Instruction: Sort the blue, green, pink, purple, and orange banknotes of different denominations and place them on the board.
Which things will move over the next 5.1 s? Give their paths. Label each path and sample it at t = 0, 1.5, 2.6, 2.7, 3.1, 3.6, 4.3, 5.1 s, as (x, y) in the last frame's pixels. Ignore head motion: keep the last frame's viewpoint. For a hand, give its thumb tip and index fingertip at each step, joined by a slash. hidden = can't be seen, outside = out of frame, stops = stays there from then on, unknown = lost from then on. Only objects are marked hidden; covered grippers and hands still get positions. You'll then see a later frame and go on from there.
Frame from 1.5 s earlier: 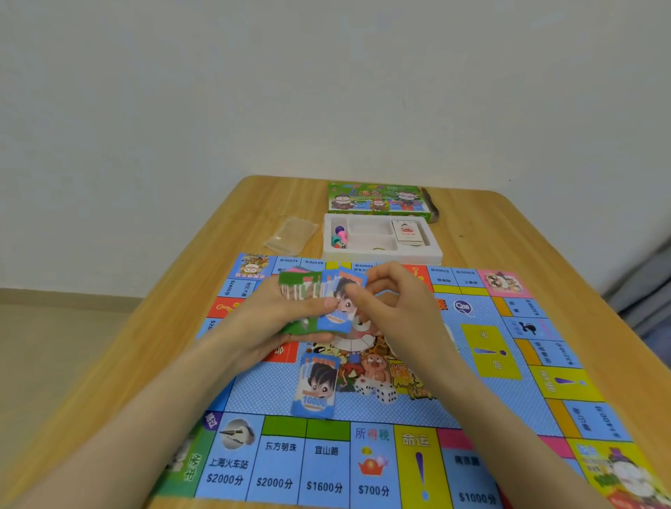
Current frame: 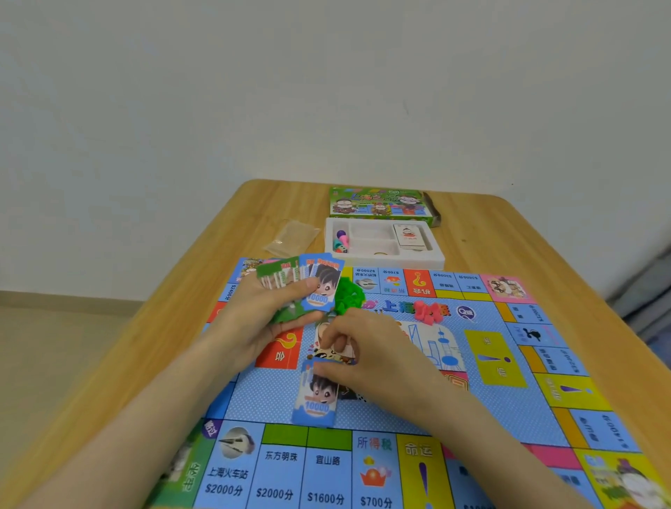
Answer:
fanned bunch of play banknotes: (297, 285) (291, 284) (293, 283) (293, 284) (309, 296) (313, 308) (289, 281) (292, 285)
blue 10000 banknote: (324, 283) (342, 323) (320, 388) (320, 389) (319, 390) (319, 390) hidden hidden
blue 10000 banknote: hidden (314, 281) (316, 282) (316, 283) (331, 299) (344, 315) (319, 384) (321, 385)
left hand: (322, 284)/(320, 271) (318, 282)/(316, 268) (318, 280)/(316, 267) (318, 281)/(316, 268) (335, 299)/(336, 283) (345, 318)/(345, 296) (312, 277)/(308, 264) (316, 280)/(312, 267)
right hand: (303, 364)/(314, 343) (342, 306)/(341, 296) (297, 426)/(289, 351) (298, 420)/(289, 353) (345, 288)/(359, 299) (356, 297)/(356, 294) (315, 354)/(325, 354) (299, 419)/(288, 348)

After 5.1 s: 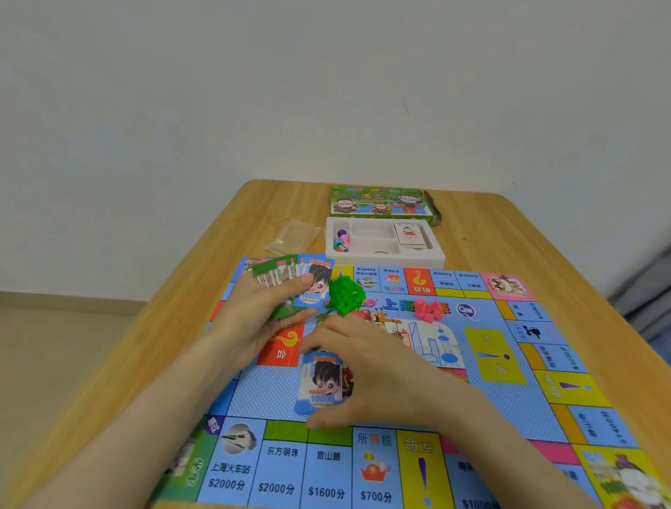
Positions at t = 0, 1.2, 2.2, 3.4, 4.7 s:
fanned bunch of play banknotes: (292, 283) (307, 298) (294, 282) (313, 306) (298, 286)
blue 10000 banknote: (315, 282) (355, 300) (323, 380) (319, 387) hidden
blue 10000 banknote: hidden hidden (315, 282) (345, 319) (320, 388)
left hand: (316, 279)/(312, 266) (336, 301)/(337, 287) (318, 279)/(314, 265) (345, 314)/(349, 296) (322, 281)/(321, 269)
right hand: (299, 416)/(289, 346) (374, 282)/(370, 277) (300, 418)/(296, 347) (346, 297)/(359, 294) (312, 360)/(322, 348)

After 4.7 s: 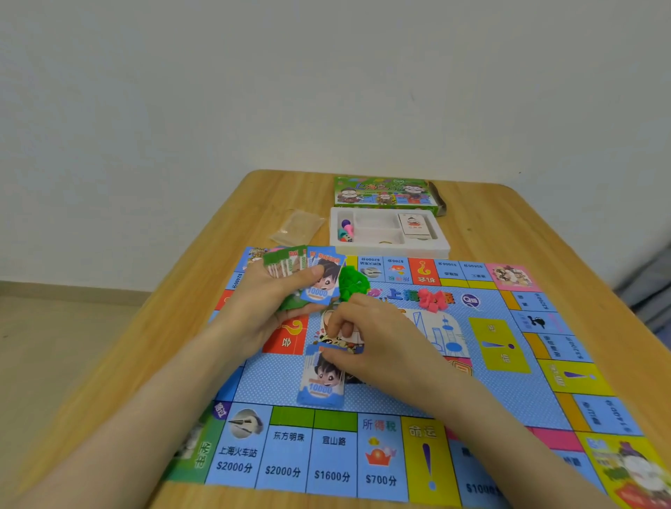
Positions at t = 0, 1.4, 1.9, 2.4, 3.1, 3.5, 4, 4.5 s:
fanned bunch of play banknotes: (303, 275) (314, 292) (304, 275) (304, 276) (304, 275) (319, 298) (316, 296) (303, 279)
blue 10000 banknote: (324, 278) (355, 295) (326, 369) (323, 375) (323, 375) (322, 375) (322, 375) hidden
blue 10000 banknote: hidden hidden (324, 271) (324, 272) (325, 272) (350, 305) (355, 301) (328, 366)
left hand: (327, 270)/(326, 258) (347, 293)/(351, 277) (327, 269)/(326, 257) (328, 271)/(327, 259) (327, 270)/(326, 259) (352, 305)/(353, 289) (351, 301)/(354, 283) (329, 275)/(330, 267)
right hand: (316, 348)/(327, 336) (365, 275)/(357, 275) (317, 343)/(325, 341) (308, 369)/(314, 331) (297, 375)/(315, 339) (349, 282)/(361, 289) (363, 279)/(364, 274) (323, 335)/(329, 333)

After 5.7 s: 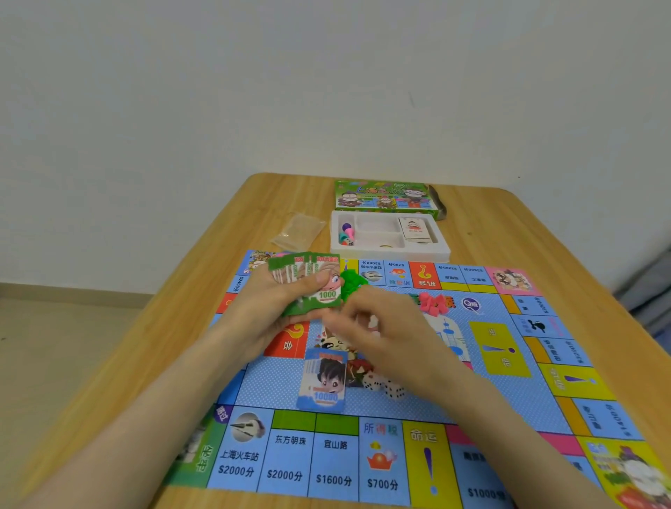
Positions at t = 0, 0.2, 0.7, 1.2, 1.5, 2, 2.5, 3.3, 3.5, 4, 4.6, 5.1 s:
fanned bunch of play banknotes: (305, 282) (321, 300) (320, 295) (319, 294) (320, 295) (326, 303) (321, 301) (308, 286) (310, 273) (343, 263) (363, 289) (369, 302)
green 1000 banknote: (327, 281) (349, 308) (368, 332) (391, 394) (389, 392) (388, 390) (388, 390) hidden hidden hidden hidden hidden
green 1000 banknote: hidden hidden (337, 297) (336, 297) (337, 298) (346, 309) (363, 305) (389, 391) (390, 389) (391, 386) stops
green 1000 banknote: hidden hidden hidden hidden hidden hidden hidden hidden hidden hidden (380, 277) (402, 298)
left hand: (333, 278)/(334, 268) (354, 306)/(357, 292) (346, 296)/(349, 286) (345, 291)/(352, 283) (346, 292)/(353, 284) (357, 310)/(364, 296) (355, 303)/(360, 298) (339, 274)/(341, 282) (332, 249)/(338, 259) (363, 234)/(370, 247) (384, 290)/(392, 273) (397, 310)/(400, 296)
right hand: (315, 322)/(339, 332) (353, 280)/(366, 292) (364, 308)/(365, 301) (368, 372)/(380, 366) (371, 371)/(381, 362) (349, 290)/(361, 293) (364, 283)/(363, 281) (372, 375)/(379, 364) (371, 370)/(379, 349) (368, 415)/(360, 358) (409, 283)/(407, 266) (399, 283)/(407, 275)

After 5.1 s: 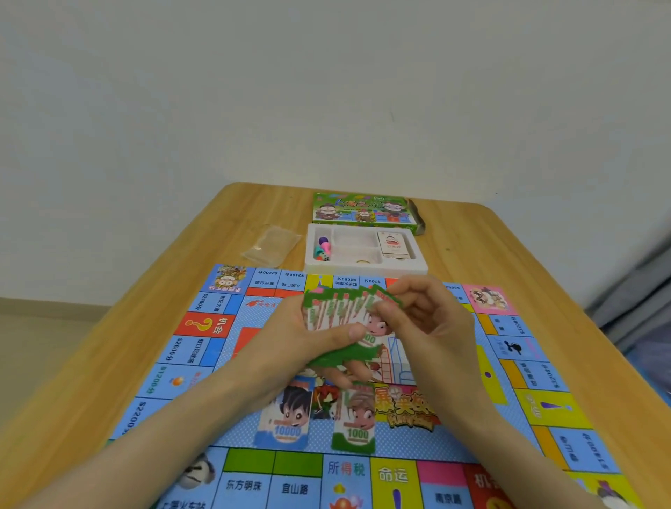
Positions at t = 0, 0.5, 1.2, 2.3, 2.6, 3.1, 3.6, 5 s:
fanned bunch of play banknotes: (340, 324) (297, 279) (303, 284) (326, 309) (326, 314) (318, 297) (311, 293) (320, 303)
green 1000 banknote: (375, 320) (356, 354) (356, 419) (355, 415) (355, 415) (355, 415) hidden hidden
green 1000 banknote: hidden (319, 270) (324, 275) (359, 314) (363, 323) (387, 316) (360, 412) (357, 415)
left hand: (369, 334)/(374, 317) (318, 279)/(325, 270) (324, 284)/(331, 275) (354, 313)/(358, 304) (357, 322)/(363, 312) (341, 301)/(347, 289) (334, 292)/(340, 280) (345, 305)/(352, 292)
right hand: (372, 303)/(381, 295) (363, 328)/(366, 330) (344, 377)/(354, 377) (384, 310)/(365, 276) (370, 311)/(375, 299) (397, 297)/(393, 284) (343, 378)/(341, 374) (348, 343)/(370, 353)

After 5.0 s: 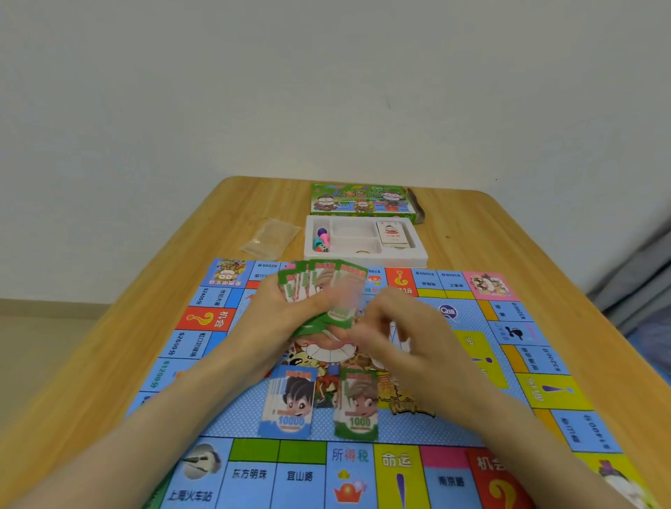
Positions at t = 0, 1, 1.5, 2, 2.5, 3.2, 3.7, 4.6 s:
fanned bunch of play banknotes: (318, 295) (298, 280) (303, 283) (306, 285) (324, 298) (331, 311) (305, 284) (315, 288)
green 1000 banknote: (344, 294) (358, 393) (358, 406) (358, 405) (357, 405) (357, 405) hidden hidden
green 1000 banknote: hidden (304, 278) (310, 281) (310, 285) (339, 295) (367, 315) (363, 395) (357, 406)
left hand: (344, 296)/(351, 283) (310, 255)/(331, 267) (317, 263)/(335, 271) (312, 254)/(339, 266) (345, 298)/(360, 283) (359, 318)/(370, 307) (330, 275)/(338, 275) (324, 254)/(352, 270)
right hand: (346, 333)/(370, 343) (348, 351)/(351, 355) (325, 382)/(339, 360) (327, 440)/(316, 358) (355, 307)/(369, 325) (369, 303)/(374, 290) (350, 345)/(352, 344) (334, 356)/(352, 355)

